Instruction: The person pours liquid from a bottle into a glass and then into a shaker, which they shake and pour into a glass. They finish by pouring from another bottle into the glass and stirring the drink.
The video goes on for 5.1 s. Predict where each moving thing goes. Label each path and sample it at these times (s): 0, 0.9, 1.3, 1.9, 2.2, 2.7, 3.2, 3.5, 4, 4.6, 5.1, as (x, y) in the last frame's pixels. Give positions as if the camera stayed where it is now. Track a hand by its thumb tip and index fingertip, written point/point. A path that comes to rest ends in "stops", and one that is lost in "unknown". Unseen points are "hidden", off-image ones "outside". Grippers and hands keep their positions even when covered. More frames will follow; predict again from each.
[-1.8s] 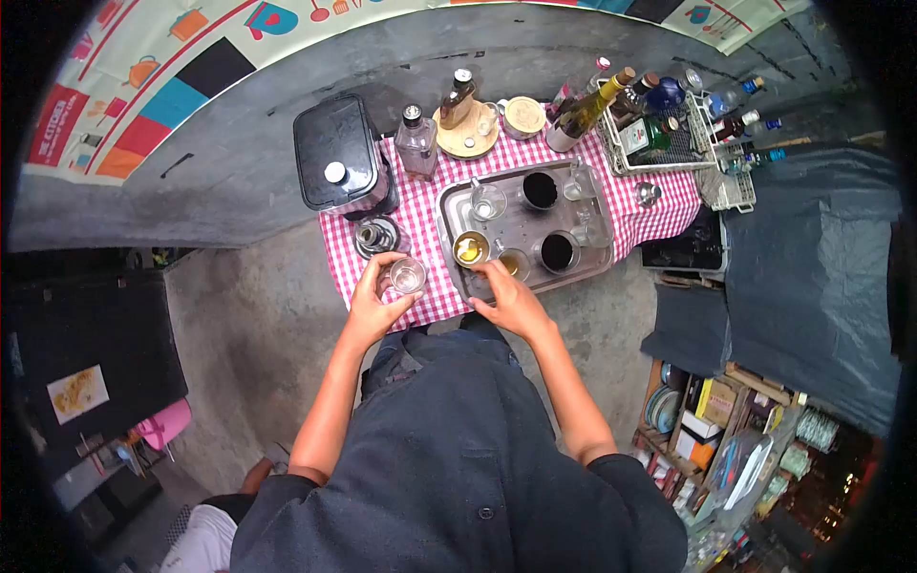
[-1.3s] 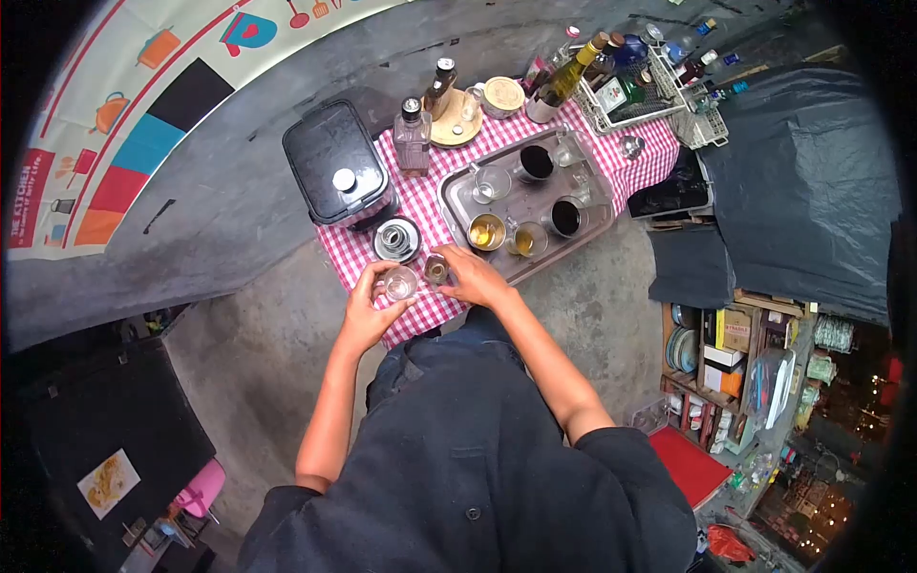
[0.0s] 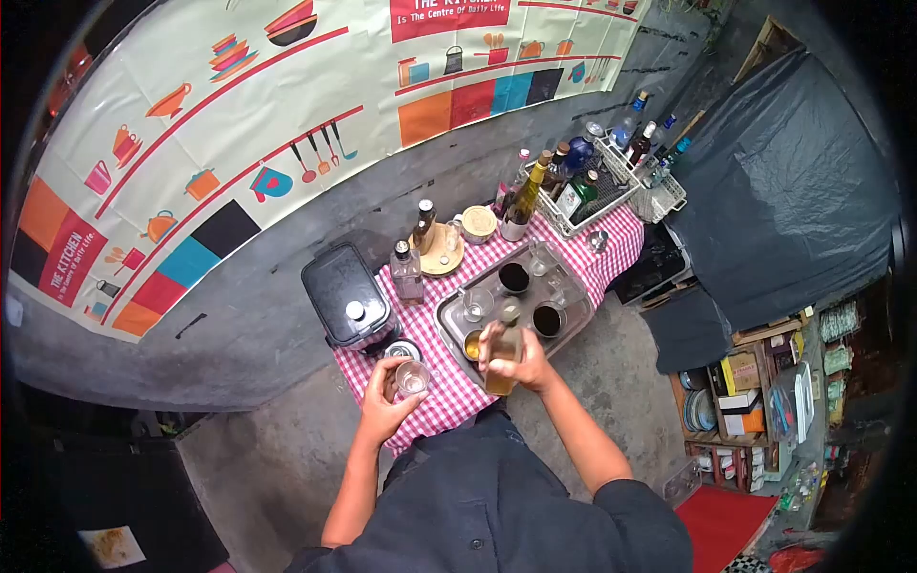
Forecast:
clear shot glass: (410, 378) (531, 335) (554, 332) (561, 331) (565, 328) (565, 328) (564, 328) (563, 328) (562, 330) (498, 355) (404, 398)
small glass bottle of amber liquid: (502, 358) (587, 327) (599, 318) (608, 313) (611, 311) (614, 307) (612, 307) (611, 310) (610, 311) (542, 347) (448, 381)
left hand: (425, 396)/(407, 360) (537, 355)/(531, 317) (562, 350)/(561, 310) (571, 347)/(570, 305) (574, 344)/(570, 308) (576, 345)/(563, 308) (575, 343)/(565, 308) (577, 344)/(569, 308) (575, 348)/(565, 310) (516, 371)/(493, 337) (423, 408)/(393, 381)
right hand: (491, 367)/(484, 335) (589, 350)/(588, 320) (606, 336)/(601, 307) (618, 327)/(613, 299) (623, 323)/(615, 295) (625, 322)/(618, 292) (620, 324)/(615, 292) (623, 323)/(615, 292) (622, 324)/(613, 295) (540, 370)/(528, 338) (447, 395)/(434, 372)

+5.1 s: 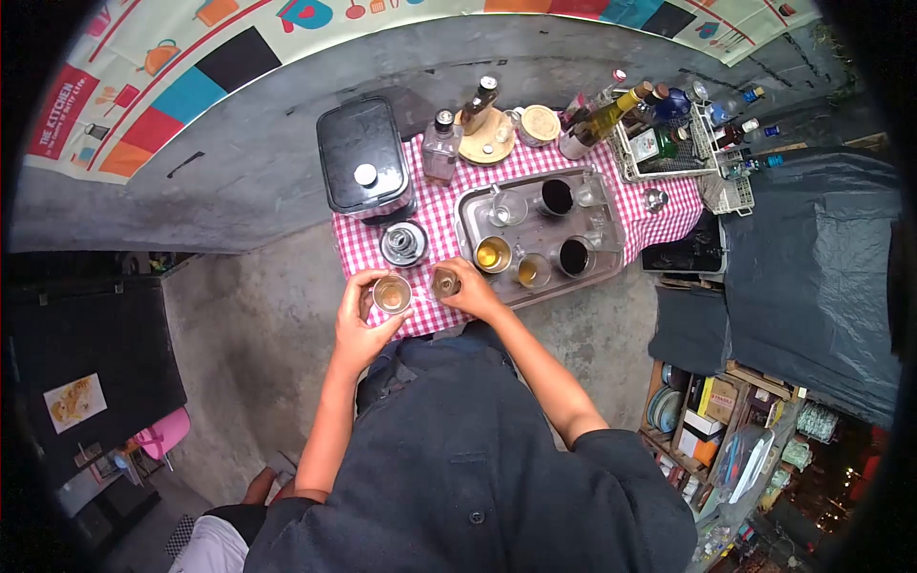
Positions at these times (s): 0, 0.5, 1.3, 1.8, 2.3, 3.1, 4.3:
clear shot glass: (391, 295) (392, 292) (500, 283) (489, 256) (498, 253) (386, 288) (399, 281)
left hand: (409, 313)/(384, 272) (405, 314)/(389, 270) (517, 296)/(498, 264) (503, 267)/(478, 250) (512, 260)/(484, 243) (396, 297)/(379, 276) (363, 309)/(363, 304)
right hand: (441, 298)/(435, 268) (442, 295)/(444, 253) (542, 282)/(548, 233) (538, 290)/(533, 242) (533, 293)/(526, 244) (526, 278)/(544, 229) (595, 301)/(602, 292)

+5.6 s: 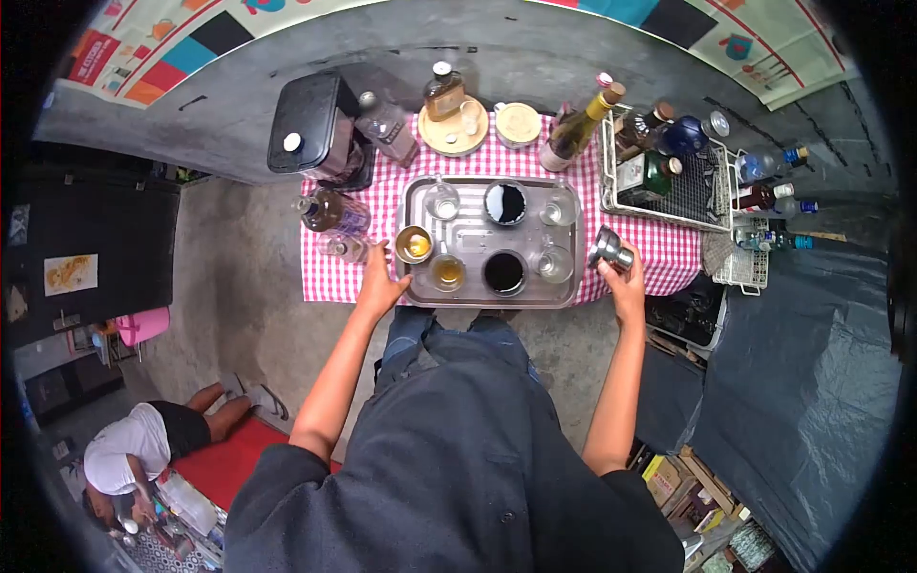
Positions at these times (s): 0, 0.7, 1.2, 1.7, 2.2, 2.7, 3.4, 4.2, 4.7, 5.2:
steel cocktail shaker cup: (414, 245) (424, 245) (405, 260) (449, 254) (554, 268) (589, 282) (522, 273) (342, 270) (369, 258) (379, 247)
steel cocktail shaker lid: (610, 251) (483, 273) (438, 272) (471, 245) (609, 272) (644, 283) (576, 260) (363, 229) (391, 216) (405, 198)
left hand: (409, 277)/(386, 241) (420, 265)/(417, 224) (405, 289)/(404, 230) (452, 294)/(463, 194) (555, 322)/(596, 200) (598, 343)/(647, 224) (534, 322)/(523, 164) (358, 326)/(372, 244) (393, 300)/(377, 208) (405, 296)/(379, 197)
right hand: (598, 265)/(615, 239) (463, 289)/(496, 259) (414, 293)/(450, 254) (442, 285)/(499, 217) (566, 315)/(638, 243) (615, 334)/(673, 248) (533, 318)/(570, 221) (320, 326)/(305, 207) (347, 303)/(342, 193) (355, 284)/(361, 180)

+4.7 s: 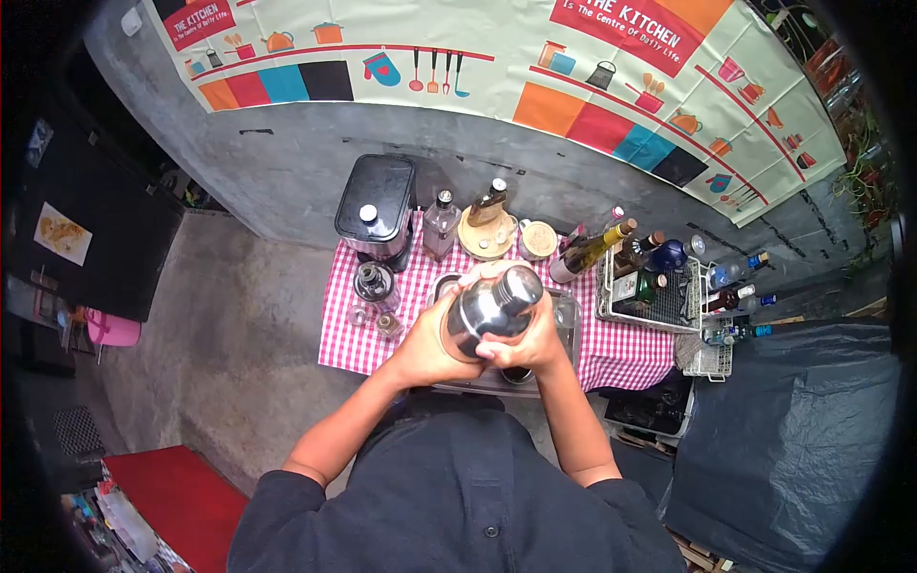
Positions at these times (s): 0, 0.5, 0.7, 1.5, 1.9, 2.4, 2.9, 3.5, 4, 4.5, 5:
steel cocktail shaker cup: (467, 328) (477, 321) (473, 333) (492, 371) (529, 389) (547, 384) (556, 365) (550, 354) (562, 381) (543, 366) (553, 374)
steel cocktail shaker lid: (506, 298) (521, 287) (519, 305) (534, 347) (563, 363) (573, 357) (577, 332) (575, 324) (573, 364) (576, 342) (586, 346)
left hand: (488, 361)/(480, 290) (503, 358)/(485, 283) (491, 368)/(493, 292) (498, 400)/(486, 332) (533, 414)/(533, 363) (554, 408)/(542, 348) (571, 381)/(539, 342) (569, 381)/(535, 337) (557, 394)/(544, 348) (552, 393)/(528, 353) (552, 402)/(532, 358)
right hand: (478, 354)/(483, 274) (489, 340)/(499, 268) (504, 365)/(502, 272) (532, 377)/(492, 338) (564, 389)/(536, 378) (579, 411)/(556, 343) (583, 366)/(572, 320) (578, 331)/(572, 302) (553, 402)/(593, 367) (570, 351)/(579, 324) (576, 366)/(597, 328)

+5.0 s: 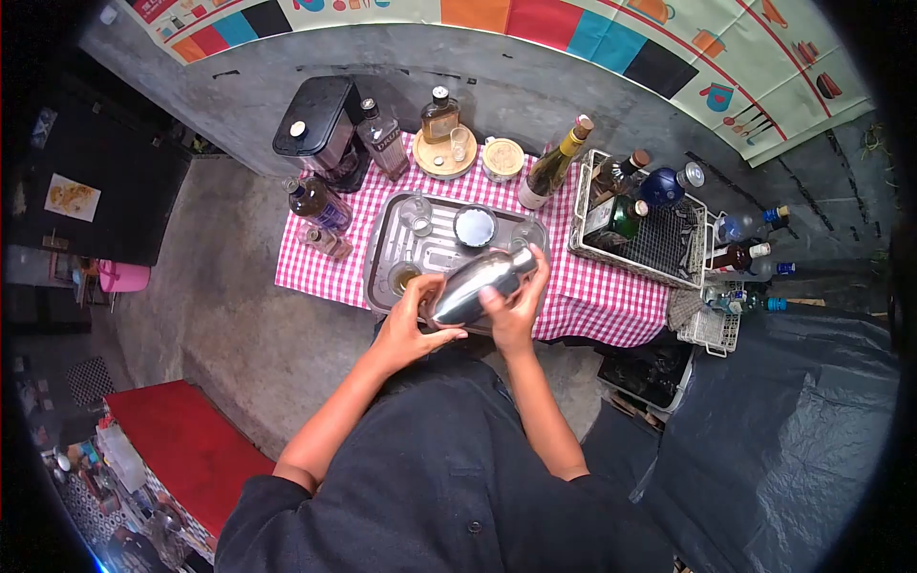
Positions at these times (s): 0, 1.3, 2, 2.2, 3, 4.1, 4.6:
steel cocktail shaker cup: (461, 298) (372, 256) (353, 249) (361, 245) (444, 284) (502, 293) (500, 284)
steel cocktail shaker lid: (509, 268) (417, 232) (381, 235) (409, 222) (481, 264) (544, 272) (543, 266)
left hand: (463, 334)/(442, 276) (359, 287)/(359, 240) (328, 268)/(332, 224) (342, 276)/(346, 230) (437, 313)/(433, 263) (492, 322)/(483, 277) (496, 314)/(486, 266)
right hand: (484, 289)/(528, 246) (391, 242)/(443, 217) (399, 235)/(418, 228) (385, 229)/(444, 210) (487, 265)/(493, 253) (514, 289)/(563, 253) (537, 268)/(552, 251)

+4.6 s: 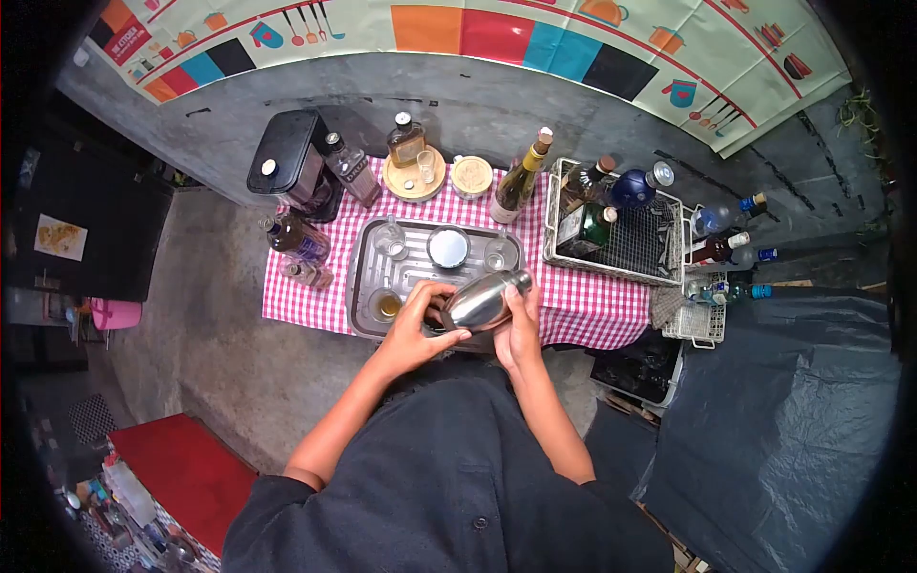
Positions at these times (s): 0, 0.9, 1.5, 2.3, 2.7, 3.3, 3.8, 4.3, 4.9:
steel cocktail shaker cup: (471, 307) (369, 283) (329, 296) (371, 286) (409, 287) (446, 284) (409, 267) (387, 276) (383, 270)
steel cocktail shaker lid: (512, 285) (416, 255) (346, 286) (406, 275) (464, 265) (484, 263) (458, 243) (405, 260) (412, 266)
left hand: (469, 336)/(455, 291) (361, 318)/(365, 264) (330, 320)/(345, 268) (351, 325)/(369, 269) (391, 321)/(400, 264) (424, 320)/(429, 267) (399, 300)/(397, 258) (381, 311)/(390, 270) (370, 289)/(367, 249)
right hand: (506, 288)/(522, 268) (393, 274)/(436, 241) (306, 308)/(317, 270) (360, 297)/(416, 261) (435, 277)/(487, 251) (456, 280)/(510, 248) (441, 253)/(478, 228) (370, 282)/(406, 240) (424, 261)/(430, 251)

